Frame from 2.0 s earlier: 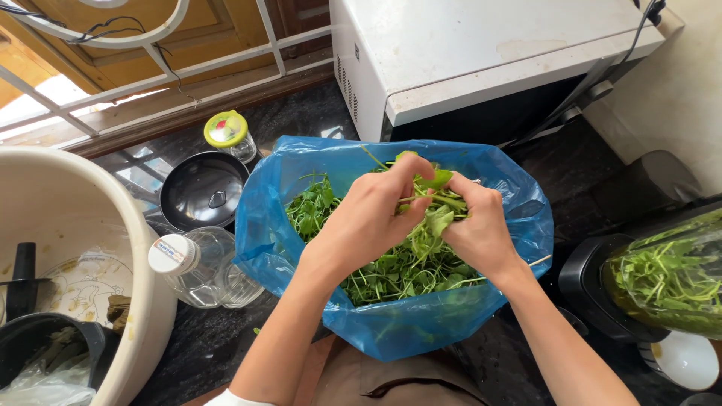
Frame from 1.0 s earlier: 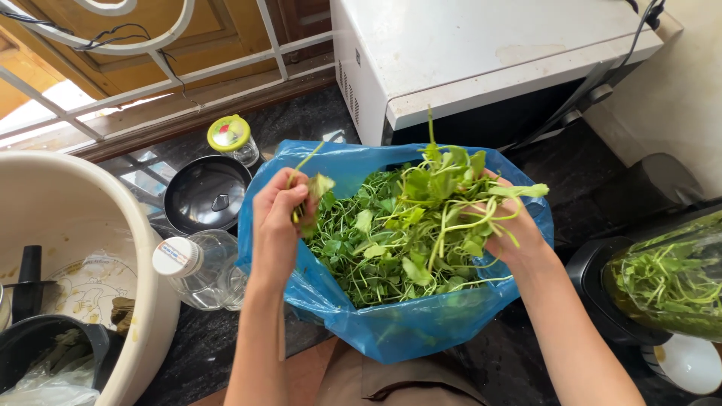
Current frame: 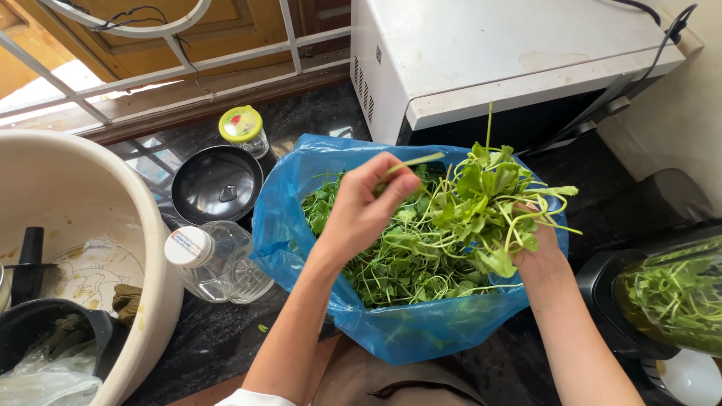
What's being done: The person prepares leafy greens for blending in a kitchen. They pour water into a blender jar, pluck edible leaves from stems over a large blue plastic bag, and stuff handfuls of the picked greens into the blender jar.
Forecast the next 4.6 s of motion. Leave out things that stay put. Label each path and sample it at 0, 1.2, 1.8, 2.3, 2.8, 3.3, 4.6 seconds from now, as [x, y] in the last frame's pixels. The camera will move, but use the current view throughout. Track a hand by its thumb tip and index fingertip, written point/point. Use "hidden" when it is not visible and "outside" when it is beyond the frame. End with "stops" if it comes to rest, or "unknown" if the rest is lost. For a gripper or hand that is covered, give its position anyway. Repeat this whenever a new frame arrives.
large bunch of leafy greens: [491, 203] outside outside outside hidden hidden hidden
thin green stem scraps: [389, 175] [411, 182] [370, 183] [482, 222] outside hidden hidden
left hand: [417, 183]/[418, 185] [419, 193]/[409, 201] [378, 197]/[370, 206] [478, 245]/[476, 249] outside outside [308, 316]/[318, 300]
right hand: [515, 201]/[505, 196] outside outside outside unknown

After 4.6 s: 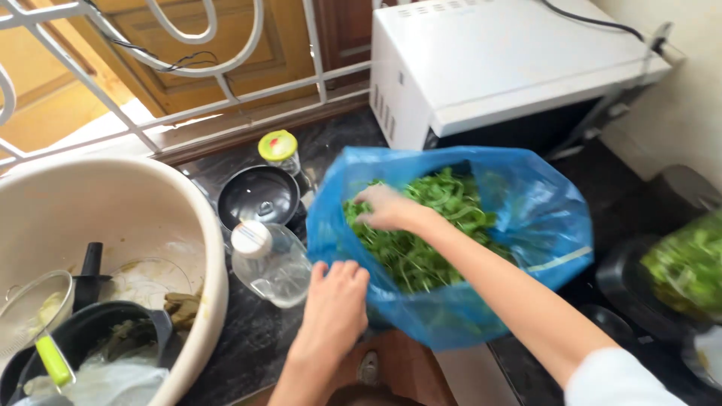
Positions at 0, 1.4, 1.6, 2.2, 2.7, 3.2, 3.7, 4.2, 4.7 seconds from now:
small bunch of leafy greens: hidden hidden hidden hidden hidden [386, 201] [421, 191] [423, 196] [416, 206]
small yellow-green leaf pieces: hidden hidden hidden [442, 192] [498, 195] [504, 188] [512, 180] [511, 176] [506, 189]
left hand: [356, 294]/[364, 278] [421, 219]/[427, 200] [394, 212]/[404, 195] [358, 204]/[373, 186] [391, 231]/[383, 188] [377, 197]/[380, 185] [413, 194]/[420, 183] [423, 198]/[431, 186] [414, 190]/[425, 192]
right hand: [362, 218]/[358, 202] [464, 230]/[463, 179] [484, 227]/[483, 179] [428, 232]/[425, 209] [476, 228]/[480, 203] [436, 231]/[434, 200] [476, 211]/[478, 186] [469, 198]/[473, 190] [481, 212]/[480, 200]

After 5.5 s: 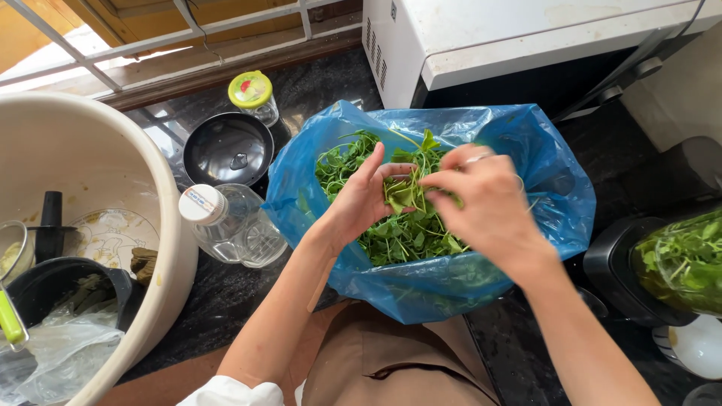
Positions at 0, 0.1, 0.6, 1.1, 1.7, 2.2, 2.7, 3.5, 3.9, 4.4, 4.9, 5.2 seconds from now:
small bunch of leafy greens: [411, 184] [405, 183] [407, 186] [403, 187] [422, 176] [426, 181] [412, 178] [395, 119] outside outside hidden hidden
small yellow-green leaf pieces: hidden hidden hidden hidden [462, 148] [444, 197] [477, 165] [476, 192] hidden hidden hidden hidden
left hand: [377, 143]/[418, 170] [379, 143]/[420, 169] [374, 144]/[419, 167] [371, 143]/[412, 160] [383, 150]/[411, 163] [420, 191]/[415, 164] [412, 196]/[408, 160] [393, 134]/[405, 117] outside outside [406, 179]/[401, 167] [386, 217]/[393, 178]
right hand: [436, 196]/[429, 183] [413, 200]/[412, 187] [426, 171]/[430, 159] [405, 200]/[415, 189] [471, 152]/[462, 150] [455, 197]/[450, 189] [479, 174]/[475, 163] [486, 205]/[474, 185] [465, 209]/[459, 197] [479, 208]/[497, 191] [511, 209]/[515, 196] [476, 213]/[474, 177]

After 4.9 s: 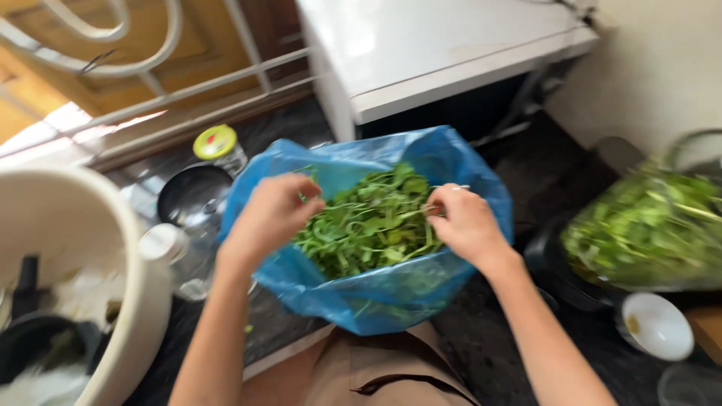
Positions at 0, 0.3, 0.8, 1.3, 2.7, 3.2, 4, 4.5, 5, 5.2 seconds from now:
few long leafy sprigs: hidden hidden [310, 193] [330, 184] outside outside hidden hidden hidden hidden
small yellow-green leaf pieces: hidden hidden hidden hidden hidden hidden [388, 304] [414, 307] hidden hidden
left hand: [328, 200]/[324, 191] [332, 240]/[334, 204] [286, 197]/[295, 192] [307, 189]/[315, 184] outside outside [292, 236]/[287, 233] [323, 223]/[319, 208] [319, 208]/[327, 198] [337, 161]/[351, 149]
right hand: [431, 217]/[433, 205] [396, 223]/[392, 192] [401, 232]/[398, 210] [363, 205]/[373, 188] [442, 222]/[446, 214] [450, 218]/[450, 209] [390, 306]/[385, 293] [423, 290]/[429, 274] outside [659, 176]/[683, 165]

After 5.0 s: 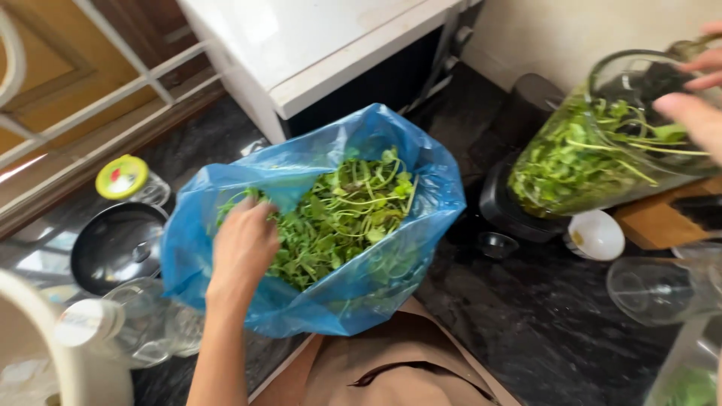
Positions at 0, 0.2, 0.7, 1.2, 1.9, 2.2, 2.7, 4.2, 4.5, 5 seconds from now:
wilted leaf and root scraps: hidden hidden [335, 168] [351, 166] [397, 179] [409, 195] [412, 185] [383, 189] [381, 204] [405, 189]
left hand: [267, 222]/[273, 208] [272, 166]/[283, 149] [322, 173]/[323, 157] [298, 171]/[305, 174] [332, 219]/[334, 217] [364, 220]/[363, 218] [366, 195]/[366, 187] [354, 217]/[349, 218] [353, 213]/[346, 212] [342, 191]/[347, 181]
right hand: [651, 113]/[684, 58] [582, 108]/[600, 93] [341, 181]/[337, 153] [348, 175]/[348, 147] [398, 177]/[399, 140] [409, 195]/[412, 161] [415, 183]/[422, 156] [383, 193]/[387, 164] [384, 207]/[387, 179] [404, 189]/[411, 162]

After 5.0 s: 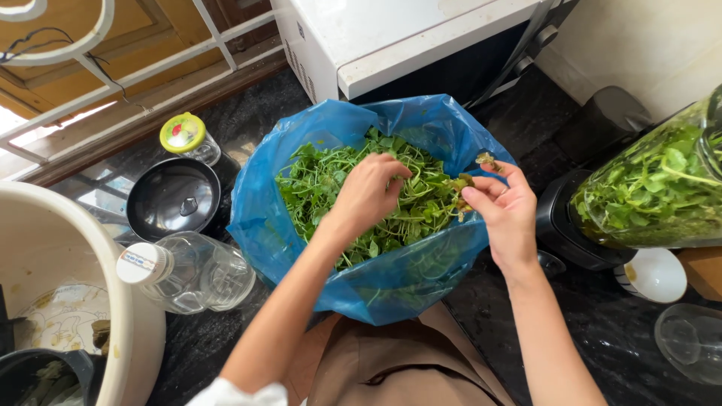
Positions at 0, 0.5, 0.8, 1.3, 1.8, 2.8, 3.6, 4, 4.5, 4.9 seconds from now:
large blue plastic bag of greens: [370, 209] [370, 209] [370, 209] [370, 209] [370, 209] [370, 209] [370, 209] [376, 203] [349, 204] [360, 207]
wilted leaf and root scraps: [464, 192] [457, 192] [440, 176] [385, 151] [504, 205] hidden hidden hidden hidden hidden
left hand: [397, 183]/[404, 174] [398, 175]/[397, 172] [362, 152]/[363, 151] [371, 151]/[370, 155] [398, 149]/[398, 141] outside [345, 317]/[338, 304] [290, 255]/[291, 216] [240, 266]/[228, 198] [242, 260]/[230, 205]
right hand: [463, 192]/[476, 165] [461, 192]/[472, 166] [443, 176]/[455, 147] [396, 155]/[407, 118] [521, 214]/[549, 183] outside [479, 303]/[473, 279] [368, 223]/[340, 179] [320, 228]/[310, 212] [322, 231]/[294, 212]

